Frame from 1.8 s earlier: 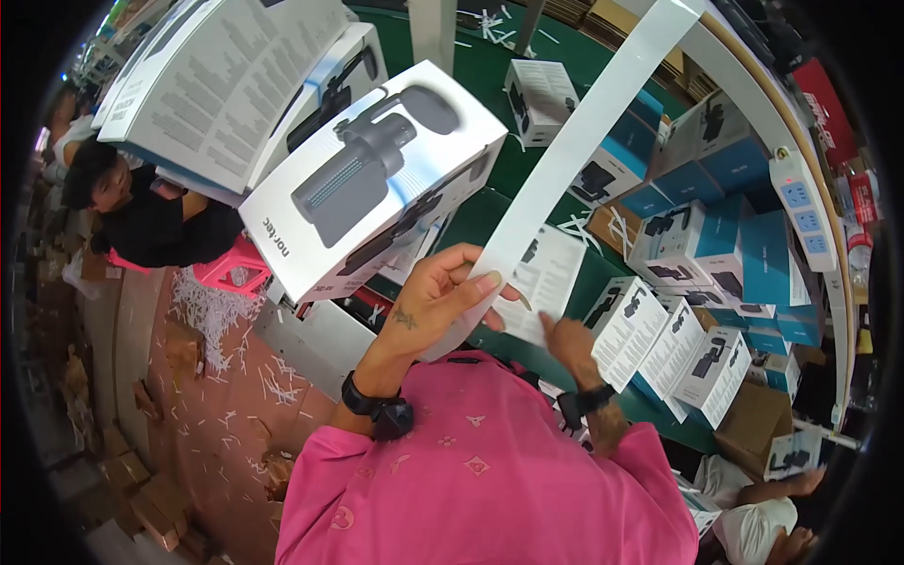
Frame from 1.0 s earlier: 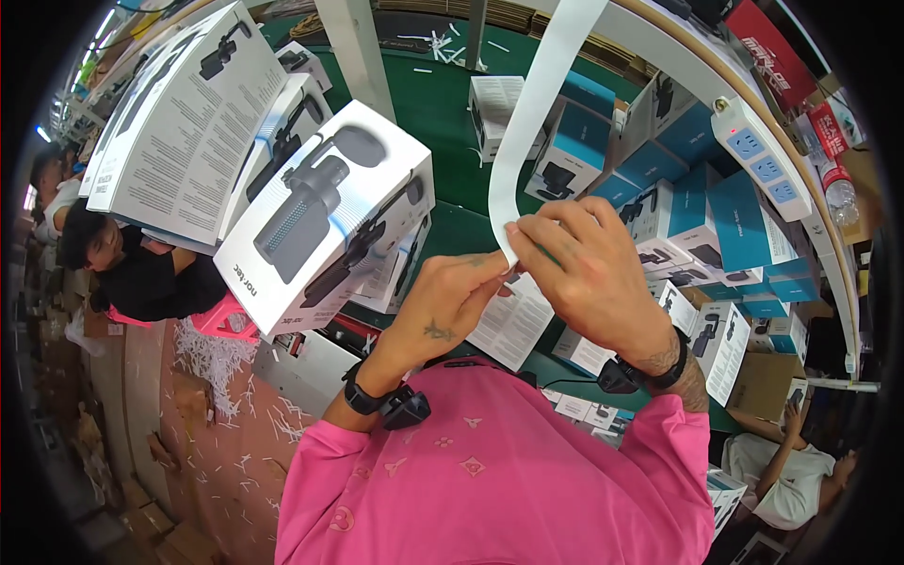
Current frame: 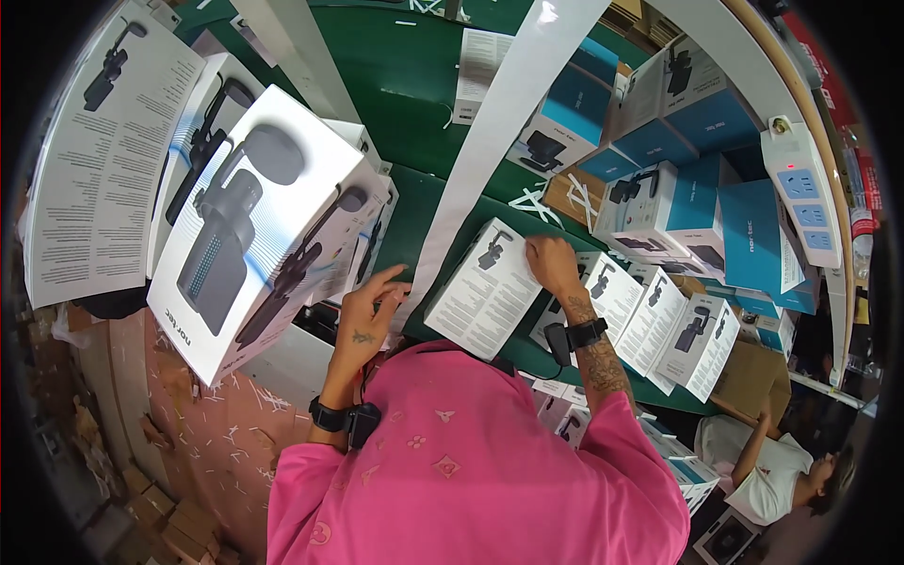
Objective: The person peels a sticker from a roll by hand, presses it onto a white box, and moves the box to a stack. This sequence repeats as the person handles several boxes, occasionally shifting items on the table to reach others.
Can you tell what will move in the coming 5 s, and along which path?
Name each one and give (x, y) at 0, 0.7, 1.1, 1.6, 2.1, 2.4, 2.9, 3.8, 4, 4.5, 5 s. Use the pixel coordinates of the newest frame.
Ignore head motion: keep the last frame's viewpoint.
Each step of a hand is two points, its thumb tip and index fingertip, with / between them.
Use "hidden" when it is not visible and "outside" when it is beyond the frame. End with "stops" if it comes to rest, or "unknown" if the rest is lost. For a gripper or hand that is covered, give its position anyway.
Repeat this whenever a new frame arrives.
white sticker roll with trailing backing strip: (483, 148) (483, 148) (483, 148) (483, 148) (483, 148) (534, 127) (510, 175) (516, 313) (518, 252) (554, 186) (473, 177)
white and teal microphone box: (486, 288) (503, 297) (519, 308) (676, 352) (678, 338) stops
white and teal microphone box: (561, 123) (561, 123) (561, 123) (561, 123) (552, 128) (561, 142) (493, 333) stops
left hand: (397, 292)/(398, 268) (459, 303)/(456, 283) (480, 309)/(480, 265) (574, 370)/(588, 345) (467, 256)/(405, 211) (475, 283)/(477, 266) (441, 323)/(458, 305) (487, 353)/(515, 296) (488, 317)/(507, 273) (511, 286)/(523, 251) (433, 262)/(436, 217)
right hand: (525, 249)/(530, 243) (483, 290)/(543, 262) (502, 326)/(519, 313) (630, 367)/(670, 364) (538, 106)/(587, 101) (537, 148)/(592, 118) (509, 323)/(522, 287) (534, 312)/(523, 287) (546, 295)/(531, 273) (558, 279)/(551, 252) (534, 218)/(529, 206)

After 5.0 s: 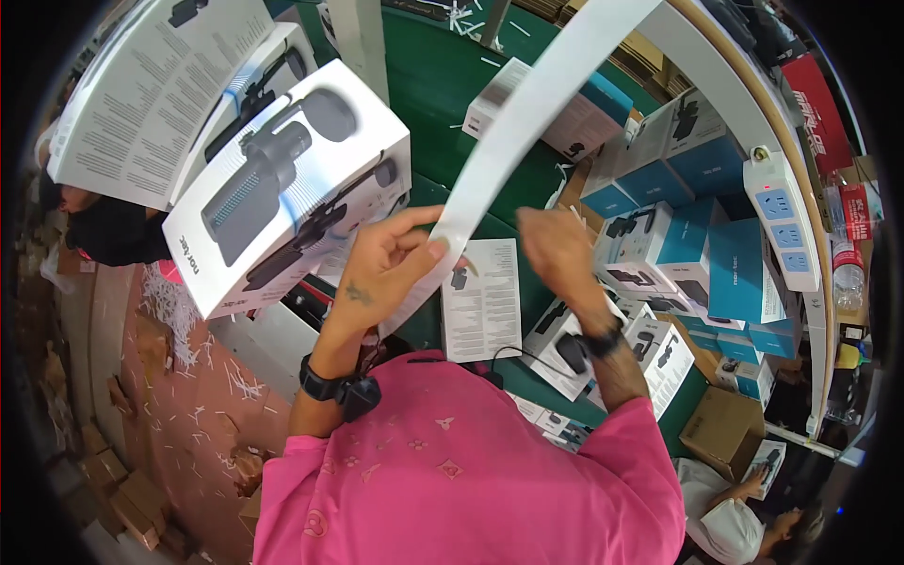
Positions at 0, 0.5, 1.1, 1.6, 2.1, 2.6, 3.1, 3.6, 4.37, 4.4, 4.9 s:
white sticker roll with trailing backing strip: (497, 155) (493, 151) (500, 146) (525, 139) (510, 187) (539, 188) (586, 153) (579, 127) (610, 130) (613, 125) (585, 136)
white and teal microphone box: (482, 299) (479, 301) (479, 303) (477, 306) (498, 284) (470, 347) stops
left hand: (440, 248)/(448, 211) (405, 289)/(416, 245) (416, 287)/(426, 244) (433, 312)/(441, 271) (417, 344)/(439, 308) (459, 318)/(490, 303) (490, 285)/(527, 243) (515, 266)/(548, 245) (527, 262)/(552, 243) (524, 261)/(551, 241) (518, 259)/(541, 236)
right hand: (534, 231)/(530, 219) (490, 245)/(489, 244) (487, 257)/(484, 245) (448, 295)/(467, 244) (504, 283)/(559, 282) (529, 325)/(558, 293) (529, 284)/(542, 239) (564, 255)/(565, 224) (568, 267)/(573, 241) (566, 268)/(571, 241) (593, 250)/(593, 233)

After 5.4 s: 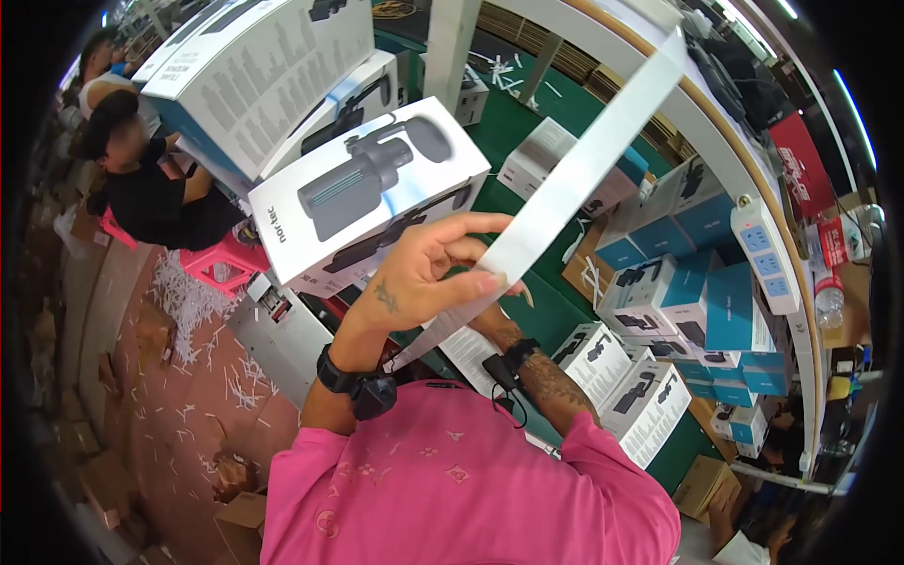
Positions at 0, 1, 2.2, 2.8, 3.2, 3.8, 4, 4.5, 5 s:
white sticker roll with trailing backing strip: (568, 191) (558, 173) (549, 193) (521, 212) (521, 158) (528, 160) (521, 162) (542, 150) (620, 169)
white and teal microphone box: (470, 350) (489, 308) (491, 326) (480, 328) (485, 328) (617, 383) stops
white and teal microphone box: (619, 179) (619, 179) (619, 179) (619, 179) (619, 179) (619, 179) (619, 179) (610, 171) (599, 173)
left hand: (488, 281)/(507, 224) (476, 283)/(487, 250) (432, 326)/(449, 268) (423, 355)/(443, 306) (441, 334)/(461, 286) (448, 325)/(467, 283) (440, 326)/(459, 288) (434, 343)/(446, 320) (500, 325)/(512, 314)
right hand: (461, 285)/(453, 274) (540, 278)/(542, 283) (477, 298)/(522, 268) (437, 327)/(515, 309) (456, 330)/(530, 307) (568, 383)/(624, 375) (568, 381)/(621, 375) (587, 171)/(607, 161) (590, 191)/(618, 170)

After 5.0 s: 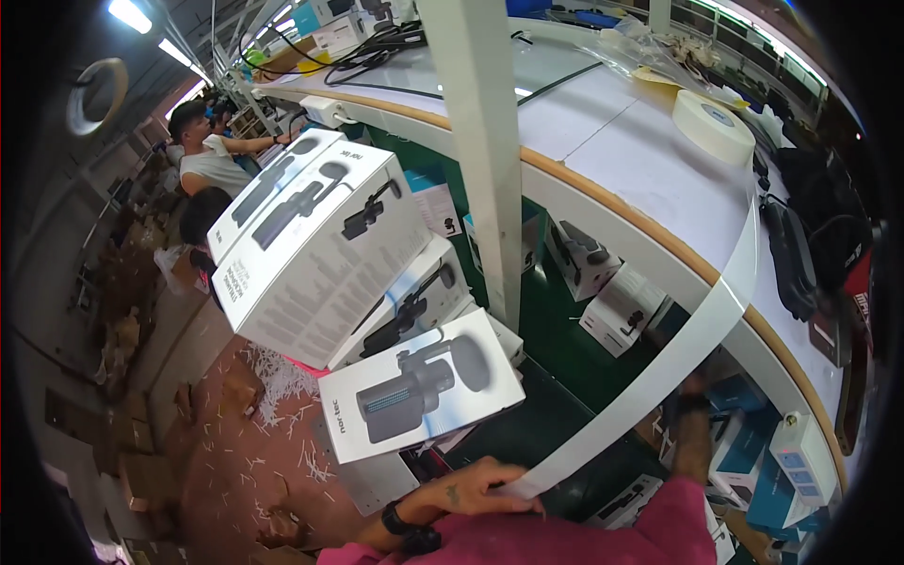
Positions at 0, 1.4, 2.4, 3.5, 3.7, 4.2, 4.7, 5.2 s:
white sticker roll with trailing backing strip: (681, 353) (723, 378) (658, 384) (659, 384) (652, 369) (624, 432) (544, 410) (510, 428)
white and teal microphone box: (675, 328) (554, 476) stops
left hand: (526, 506)/(543, 496) (636, 472)/(670, 463) (596, 437)/(629, 425) (530, 508)/(589, 477) (521, 507)/(580, 479) (424, 535)/(462, 533) (397, 516)/(433, 512) (440, 525)/(466, 517)
right hand: (669, 340)/(698, 315) (680, 469)/(681, 454) (671, 458)/(678, 442) (723, 130)/(731, 117) (724, 120)/(728, 101) (776, 100)/(759, 74) (743, 110)/(738, 84) (462, 535)/(455, 516)

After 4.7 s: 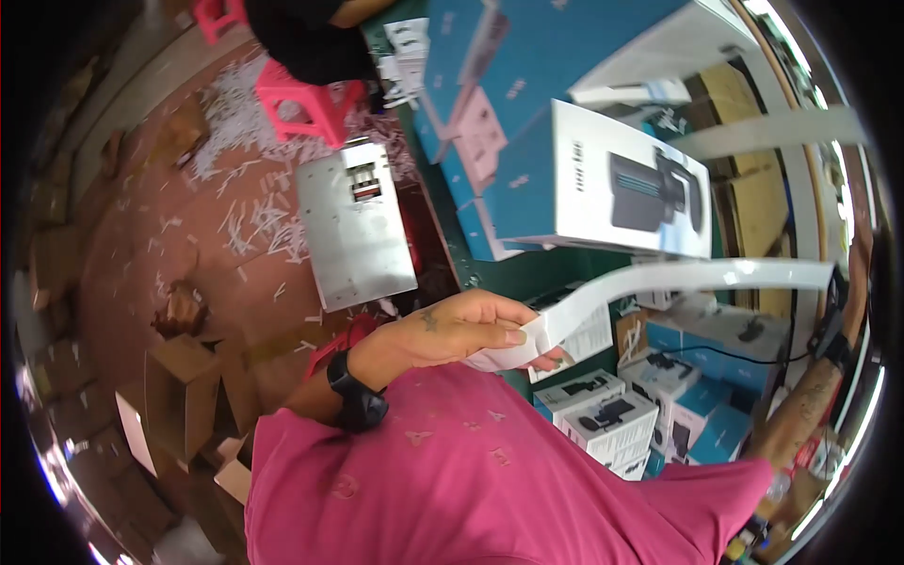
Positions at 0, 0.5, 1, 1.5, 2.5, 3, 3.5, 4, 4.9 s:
white sticker roll with trailing backing strip: (671, 275) (693, 282) (667, 287) (681, 279) (708, 267) (672, 252) (679, 255) (702, 267) (673, 227)
white and teal microphone box: (576, 333) (576, 333) (576, 333) (576, 333) (576, 333) (557, 329) stops
left hand: (524, 345)/(553, 345) (566, 364)/(586, 358) (556, 373)/(591, 373) (562, 360)/(592, 367) (580, 308)/(571, 308) (571, 297)/(568, 300) (569, 299)/(566, 303) (587, 308)/(574, 309) (554, 287)/(553, 287)
right hand: (844, 232)/(850, 221) (600, 380)/(630, 357) (604, 391)/(624, 371) (595, 388)/(611, 370) (634, 320)/(636, 320) (597, 319)/(597, 321) (592, 322)/(594, 323) (572, 305)/(605, 307) (520, 340)/(562, 317)

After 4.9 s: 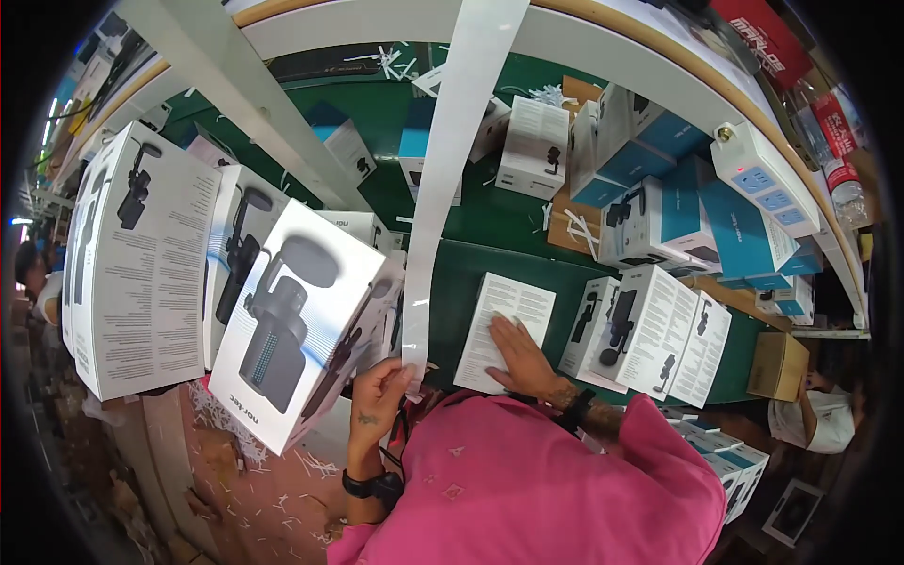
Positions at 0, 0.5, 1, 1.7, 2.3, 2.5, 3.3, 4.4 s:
white sticker roll with trailing backing strip: (441, 177) (482, 180) (442, 228) (485, 229) (477, 240) (480, 234) (521, 156) (452, 219)
left hand: (415, 370)/(419, 366) (437, 378)/(443, 375) (408, 389)/(420, 378) (461, 373)/(477, 369) (470, 387)/(483, 374) (473, 387)/(484, 378) (489, 370)/(479, 370) (414, 360)/(429, 348)
right hand: (490, 371)/(494, 323) (496, 315)/(507, 275) (516, 299)/(536, 309) (480, 387)/(470, 359) (491, 385)/(488, 367) (495, 382)/(492, 366) (505, 356)/(493, 344) (514, 280)/(510, 276)

